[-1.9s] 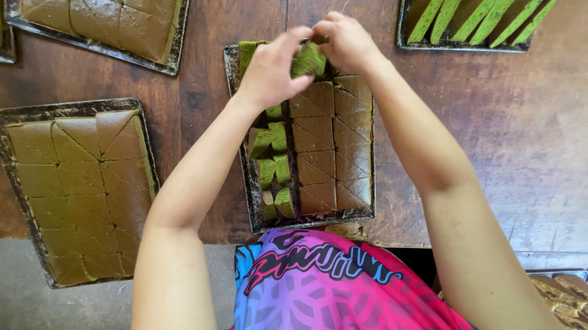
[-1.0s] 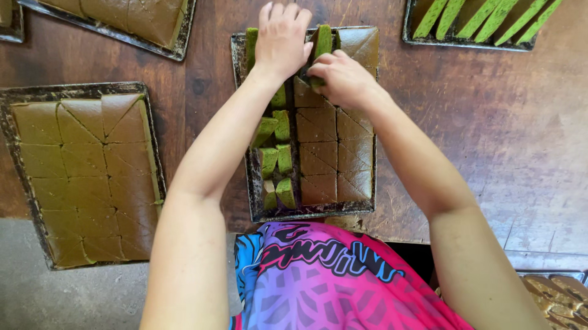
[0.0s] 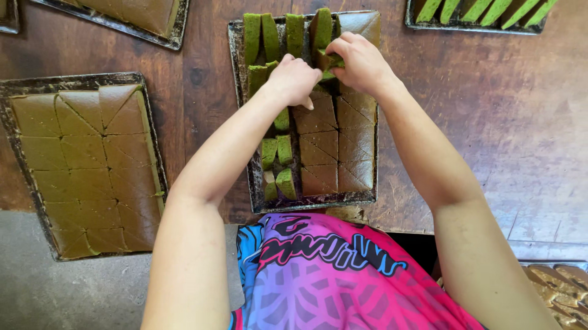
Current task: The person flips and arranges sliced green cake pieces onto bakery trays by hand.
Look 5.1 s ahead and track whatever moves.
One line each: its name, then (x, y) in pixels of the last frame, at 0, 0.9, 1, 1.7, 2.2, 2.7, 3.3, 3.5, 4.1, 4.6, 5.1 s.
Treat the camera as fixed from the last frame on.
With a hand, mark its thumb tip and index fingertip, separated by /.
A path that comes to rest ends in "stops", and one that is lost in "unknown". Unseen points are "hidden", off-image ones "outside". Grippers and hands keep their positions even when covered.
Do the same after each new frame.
green cake slice: hidden (294, 53) (294, 52) (282, 41) (296, 46) (293, 47) (308, 61) (302, 63) stops
green cake slice: (330, 62) (312, 66) (312, 66) (310, 64) (325, 66) stops
green cake slice: (311, 120) (311, 120) (311, 120) (311, 120) (311, 120) (311, 120) (311, 120) (313, 120) (322, 120) (313, 88) (308, 102)
green cake slice: (323, 104) (303, 97) (301, 100) (324, 103) (305, 97) (309, 98) (321, 102) (331, 101) (340, 111) (343, 94) (328, 103)
left hand: (309, 113)/(308, 87) (303, 53)/(290, 37) (303, 51)/(289, 36) (291, 38)/(274, 28) (304, 45)/(290, 38) (302, 42)/(285, 36) (310, 72)/(309, 51) (317, 109)/(314, 101) (315, 138)/(312, 109) (315, 99)/(321, 65) (305, 103)/(304, 87)
right hand: (333, 73)/(331, 51) (305, 110)/(309, 95) (296, 115)/(304, 94) (316, 72)/(317, 51) (306, 104)/(311, 91) (308, 109)/(316, 64) (327, 114)/(325, 95) (337, 116)/(333, 99) (346, 132)/(351, 120) (360, 101)/(367, 91) (335, 103)/(328, 86)

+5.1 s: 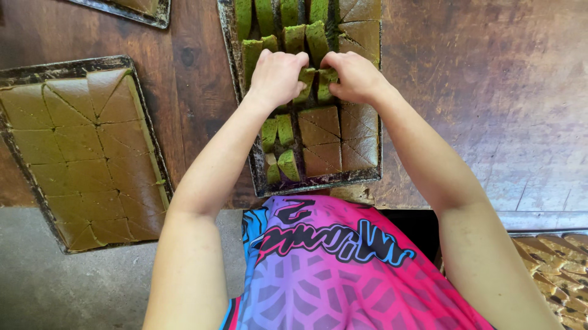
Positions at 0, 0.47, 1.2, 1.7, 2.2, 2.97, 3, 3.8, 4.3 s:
green cake slice: (294, 39) (292, 43) (299, 40) (304, 86) stops
green cake slice: (312, 133) (312, 133) (312, 133) (312, 133) (312, 133) (320, 125) (313, 124) (314, 118) hidden
green cake slice: (326, 118) (326, 118) (326, 118) (315, 112) (319, 122) (340, 113) (336, 118) (334, 122) (334, 122)
green cake slice: (330, 152) (330, 152) (330, 152) (330, 152) (330, 152) (330, 152) (330, 152) (317, 152) (333, 146)
left hand: (302, 85)/(300, 67) (303, 66)/(294, 45) (296, 50)/(295, 21) (250, 97)/(236, 73) (276, 125)/(266, 100) (322, 144)/(327, 111) (324, 139)/(326, 103) (305, 117)/(307, 103) (325, 136)/(317, 131)
right hand: (334, 84)/(326, 66) (325, 54)/(326, 30) (327, 51)/(325, 16) (307, 117)/(318, 102) (326, 131)/(323, 109) (347, 117)/(340, 98) (348, 117)/(340, 98) (318, 170)/(323, 146) (341, 153)/(334, 139)

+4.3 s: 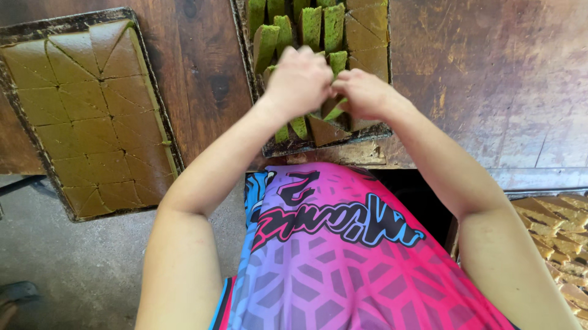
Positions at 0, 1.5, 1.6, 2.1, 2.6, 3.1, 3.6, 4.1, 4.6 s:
green cake slice: (323, 129) (323, 111) (320, 111) (310, 111) (291, 111) stops
green cake slice: (334, 107) (343, 107) (341, 108) (332, 109) (312, 106) stops
left hand: (325, 87)/(317, 83) (313, 105)/(317, 94) (308, 104)/(315, 93) (316, 114)/(308, 90) (316, 37)/(314, 8) outside outside outside outside
right hand: (343, 111)/(335, 97) (349, 108)/(339, 87) (348, 110)/(339, 88) (338, 110)/(335, 84) (339, 80)/(339, 68) outside outside outside outside

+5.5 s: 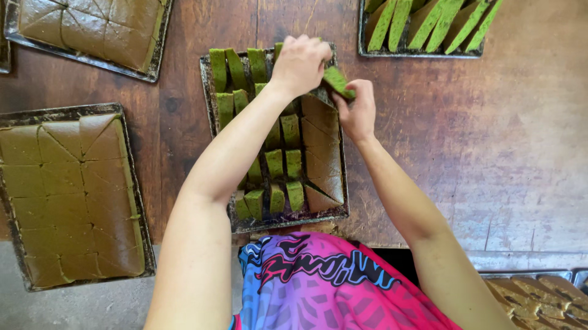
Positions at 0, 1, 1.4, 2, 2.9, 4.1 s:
green cake slice: (338, 82) (349, 109) (351, 112) (354, 111) (326, 96) (323, 96)
green cake slice: (315, 105) (324, 116) (322, 123) (326, 99) (314, 74) (305, 95)
left hand: (319, 57)/(324, 52) (326, 126)/(323, 105) (332, 123)/(330, 113) (315, 116)/(329, 101) (329, 94)/(327, 73) (310, 118)/(310, 113)
right hand: (336, 95)/(349, 87) (362, 114)/(365, 109) (363, 116)/(365, 112) (366, 115)/(368, 112) (340, 73)/(341, 67) (328, 123)/(345, 112)

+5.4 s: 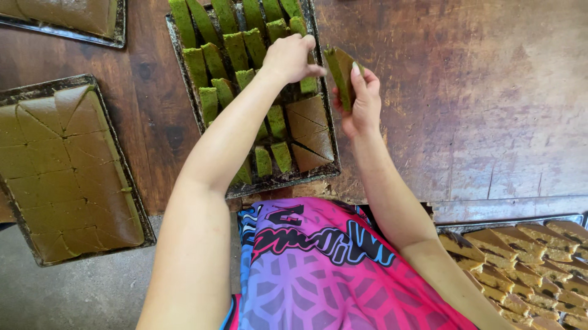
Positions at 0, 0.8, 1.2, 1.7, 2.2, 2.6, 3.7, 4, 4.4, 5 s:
green cake slice: (342, 78) (321, 66) stops
green cake slice: (308, 78) (297, 85) (303, 65) stops
green cake slice: (311, 109) (314, 111) (345, 125) (343, 126) (345, 103) (332, 96) stops
green cake slice: (302, 126) (302, 126) (318, 124) (324, 88) (321, 95) (319, 100) (313, 95) stops
green cake slice: (321, 143) (321, 143) (321, 143) (321, 143) (321, 143) (329, 135) (357, 130) (335, 126) (332, 126) (340, 138)
green cake slice: (307, 159) (307, 159) (307, 159) (307, 159) (307, 159) (307, 159) (336, 125) (324, 126) (317, 132) (320, 140)
left hand: (325, 68)/(308, 46) (295, 87)/(297, 63) (324, 132)/(316, 107) (325, 98)/(326, 78) (346, 110)/(348, 86) (319, 106)/(313, 88) (344, 145)/(347, 101) (328, 131)/(325, 113) (314, 135)/(314, 119) (267, 191)/(264, 196)
right hand: (358, 68)/(359, 69) (317, 120)/(330, 107) (361, 126)/(362, 125) (352, 123)/(359, 120) (361, 91)/(352, 89) (323, 143)/(342, 127) (374, 121)/(361, 122) (334, 132)/(352, 116) (333, 141)/(335, 114) (336, 181)/(331, 180)

